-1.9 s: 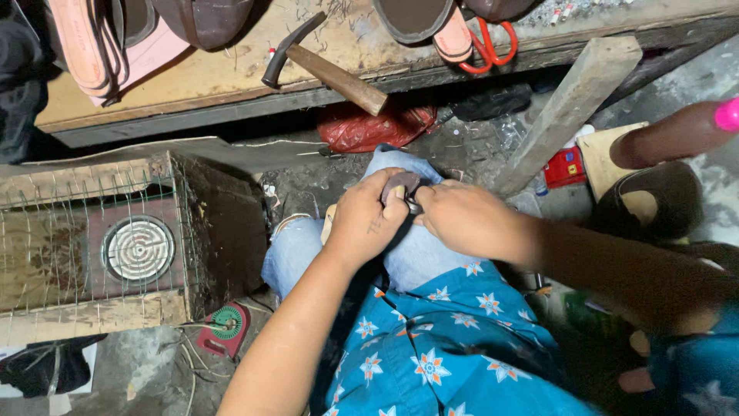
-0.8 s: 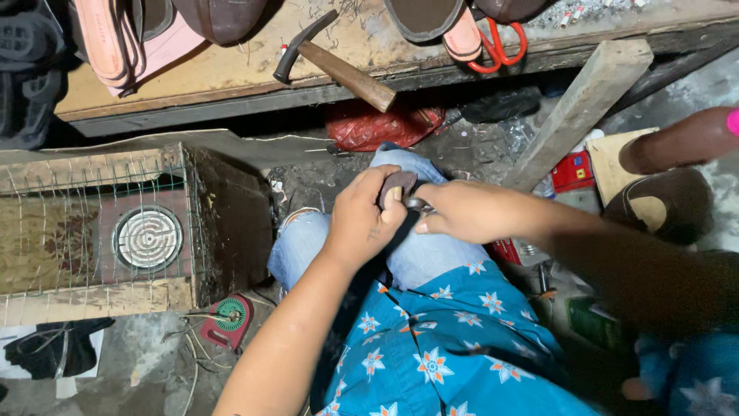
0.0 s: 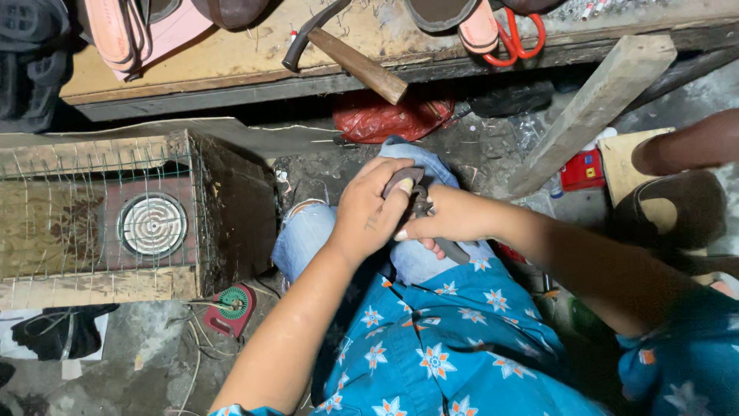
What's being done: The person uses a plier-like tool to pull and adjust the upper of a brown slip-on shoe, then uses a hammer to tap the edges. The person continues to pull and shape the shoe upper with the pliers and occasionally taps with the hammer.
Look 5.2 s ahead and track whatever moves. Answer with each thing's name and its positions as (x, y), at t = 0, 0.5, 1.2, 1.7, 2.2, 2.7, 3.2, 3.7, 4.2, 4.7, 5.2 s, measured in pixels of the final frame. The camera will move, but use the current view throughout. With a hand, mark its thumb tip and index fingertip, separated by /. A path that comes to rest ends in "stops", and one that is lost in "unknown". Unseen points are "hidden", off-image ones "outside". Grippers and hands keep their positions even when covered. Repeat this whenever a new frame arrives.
brown slip-on shoe with pink insole: (401, 185) (400, 179) (390, 187) (365, 212) (358, 214) (372, 208) (393, 198) (303, 210) (255, 219) (276, 228) (292, 244)
gray-handled metal pincer pliers: (432, 225) (445, 272) (445, 272) (445, 272) (445, 272) (445, 272) (445, 272) (445, 272) (434, 272) (369, 254) (347, 273)
cobbler's hammer with wooden handle: (344, 57) (344, 57) (388, 27) (599, 161) (446, 184) (523, 184) (384, 67) (375, 64) stops
left hand: (400, 188)/(410, 164) (399, 184)/(386, 154) (391, 215)/(372, 171) (377, 217)/(379, 190) (378, 211)/(377, 182) (382, 212)/(377, 182) (398, 207)/(382, 174) (307, 213)/(275, 179) (258, 207)/(227, 187) (291, 227)/(270, 190) (314, 248)/(299, 210)
right hand: (403, 238)/(421, 242) (438, 248)/(439, 225) (396, 93)/(419, 51) (489, 186)/(499, 174) (458, 207)/(467, 184) (457, 201)/(466, 186) (408, 98)/(404, 53) (319, 177)/(317, 154) (404, 245)/(399, 201) (390, 257)/(374, 248) (366, 261)/(336, 269)

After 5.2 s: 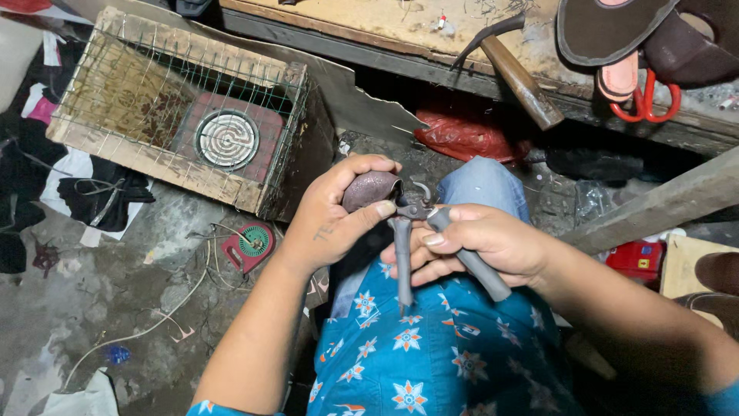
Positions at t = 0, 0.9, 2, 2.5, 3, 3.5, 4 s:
brown slip-on shoe with pink insole: (369, 196) (370, 163) (424, 180) (373, 158) (376, 172) (388, 171) (379, 173)
gray-handled metal pincer pliers: (432, 233) (407, 186) (455, 171) (395, 164) (407, 207) (418, 198) (405, 192)
left hand: (387, 209)/(388, 170) (383, 169)/(376, 128) (428, 172)/(427, 126) (364, 140)/(367, 114) (375, 157)/(380, 139) (381, 171)/(381, 145) (378, 174)/(379, 147)
right hand: (432, 240)/(392, 239) (390, 195)/(395, 181) (450, 193)/(462, 175) (393, 172)/(397, 152) (393, 228)/(404, 210) (410, 216)/(417, 203) (401, 196)/(406, 177)

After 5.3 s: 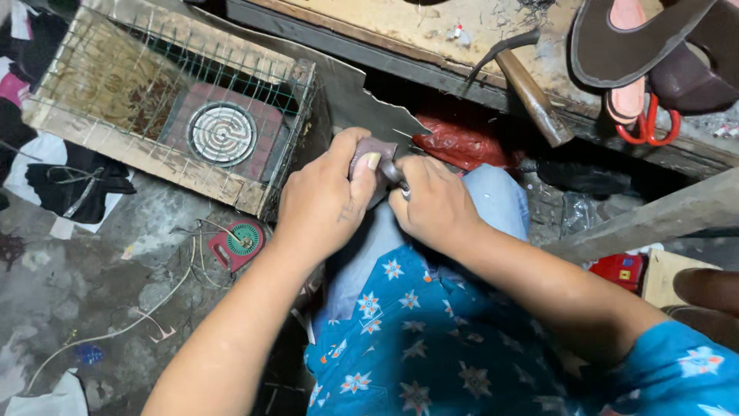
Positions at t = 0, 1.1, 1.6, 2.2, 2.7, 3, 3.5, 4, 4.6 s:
brown slip-on shoe with pink insole: (374, 164) (402, 199) (371, 191) (388, 196) (379, 185) (371, 192) (383, 197) (390, 193) (427, 207)
gray-handled metal pincer pliers: (401, 185) (430, 225) (395, 232) (423, 241) (391, 217) (388, 247) (425, 259) (417, 250) (453, 252)
left hand: (373, 163)/(368, 136) (398, 201)/(399, 175) (368, 186)/(372, 158) (383, 203)/(379, 176) (380, 183)/(381, 161) (367, 182)/(365, 166) (370, 197)/(368, 177) (383, 197)/(371, 177) (416, 213)/(415, 191)
right hand: (397, 196)/(401, 173) (420, 235)/(424, 221) (386, 254)/(389, 229) (403, 250)/(392, 253) (384, 231)/(397, 214) (375, 261)/(363, 254) (414, 247)/(380, 256) (404, 254)/(377, 233) (430, 247)/(433, 242)

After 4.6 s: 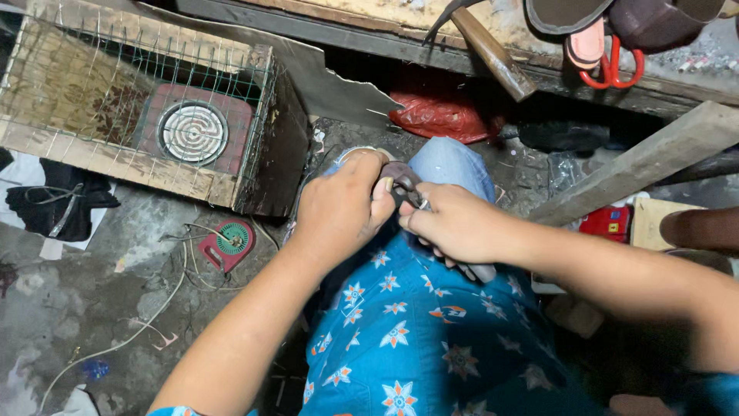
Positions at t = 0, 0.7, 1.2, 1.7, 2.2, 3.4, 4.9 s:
brown slip-on shoe with pink insole: (397, 178) (378, 180) (391, 187) (384, 183) stops
gray-handled metal pincer pliers: (432, 222) (379, 236) (415, 238) (374, 215) (391, 229) (374, 210) (379, 238)
left hand: (387, 185)/(384, 164) (349, 168)/(352, 155) (371, 195)/(372, 172) (355, 174)/(353, 161) (355, 180)/(356, 161) (354, 187)/(357, 162) (354, 192)/(342, 179)
right hand: (409, 219)/(413, 215) (363, 237)/(348, 227) (391, 236)/(389, 233) (365, 231)/(369, 222) (383, 217)/(359, 221) (376, 224)/(386, 211) (367, 232)/(350, 229)

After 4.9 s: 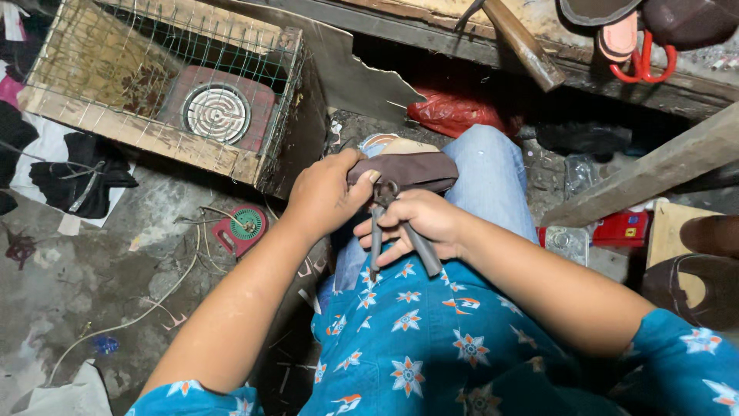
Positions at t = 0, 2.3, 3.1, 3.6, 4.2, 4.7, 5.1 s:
brown slip-on shoe with pink insole: (405, 172) (421, 182) (454, 162) (456, 167) (457, 165) (429, 167) (427, 168)
gray-handled metal pincer pliers: (396, 226) hidden hidden (568, 11) stops
cobbler's hammer with wooden handle: (514, 32) (514, 32) (551, 186) (551, 188) (514, 201) (722, 249) outside
left hand: (374, 177)/(363, 164) (430, 141)/(420, 117) (452, 190)/(450, 133) (447, 205)/(454, 128) (443, 200)/(454, 127) (440, 167)/(436, 159) (436, 171)/(435, 159)

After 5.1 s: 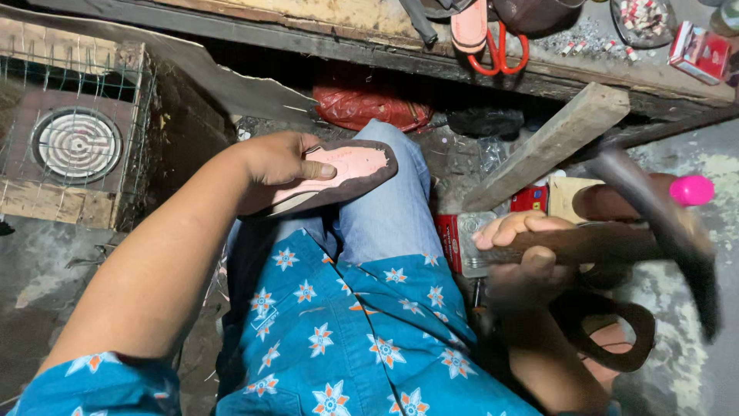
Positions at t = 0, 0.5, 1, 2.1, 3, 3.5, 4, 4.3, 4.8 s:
brown slip-on shoe with pink insole: (327, 176) (325, 182) (296, 146) (305, 183) (259, 191) (229, 200) (237, 200) (247, 195) (275, 178)
cobbler's hammer with wooden handle: (600, 244) (428, 188) (493, 171) (299, 196) (388, 164) (342, 165) (357, 156) (341, 173) (374, 143)
left hand: (334, 179)/(335, 164) (338, 188)/(340, 168) (273, 146)/(245, 99) (282, 194)/(256, 174) (241, 200)/(214, 168) (234, 206)/(192, 162) (261, 219)/(227, 172) (274, 208)/(241, 159) (252, 176)/(220, 153)
right hand: (480, 229)/(478, 207) (425, 221)/(437, 219) (454, 211)/(458, 188) (330, 226)/(344, 207) (381, 205)/(376, 196) (358, 199)/(356, 137) (387, 197)/(379, 131) (392, 208)/(386, 155) (376, 202)/(370, 144)

